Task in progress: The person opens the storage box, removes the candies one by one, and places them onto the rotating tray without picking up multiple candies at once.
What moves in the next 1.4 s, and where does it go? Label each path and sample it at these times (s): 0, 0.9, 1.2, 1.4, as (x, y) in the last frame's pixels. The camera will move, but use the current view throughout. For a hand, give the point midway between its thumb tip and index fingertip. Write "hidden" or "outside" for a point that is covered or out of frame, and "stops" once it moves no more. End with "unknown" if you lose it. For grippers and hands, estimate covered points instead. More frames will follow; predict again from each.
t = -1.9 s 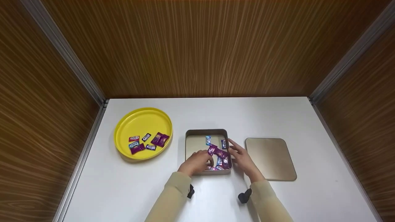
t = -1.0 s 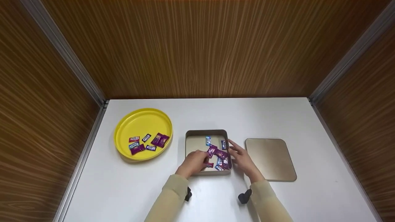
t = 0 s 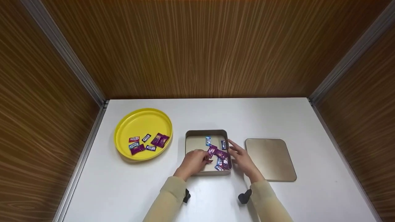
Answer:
small pink-red wrapped candy: (209, 161) (193, 148) (175, 139) (163, 137)
left hand: (211, 159) (195, 148) (178, 139) (166, 137)

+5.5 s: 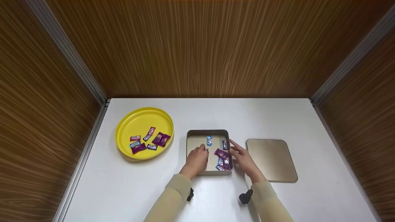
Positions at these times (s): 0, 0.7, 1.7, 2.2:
purple wrapped candy: (207, 151) hidden (194, 141) (166, 142)
left hand: (209, 154) (208, 158) (199, 142) (173, 139)

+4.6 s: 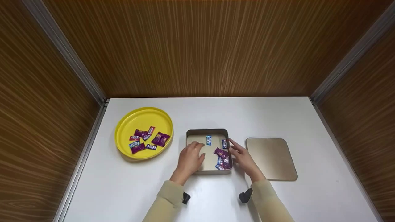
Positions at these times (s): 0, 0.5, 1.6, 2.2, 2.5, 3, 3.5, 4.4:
purple wrapped candy: (221, 153) (221, 153) (217, 155) (209, 155) (208, 158) (208, 158) (207, 152) (163, 141)
left hand: (207, 147) (219, 152) (218, 155) (208, 154) (206, 157) (206, 157) (209, 152) (169, 138)

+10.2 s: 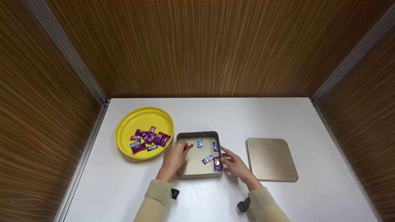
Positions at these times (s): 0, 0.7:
small blue and red wrapped candy: (190, 147) (161, 138)
left hand: (192, 147) (163, 139)

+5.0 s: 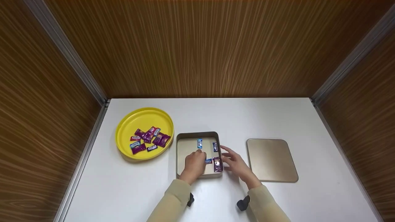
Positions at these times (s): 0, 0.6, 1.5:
small blue and pink wrapped candy: (208, 161) (207, 159) (190, 146)
left hand: (206, 159) (205, 157) (191, 145)

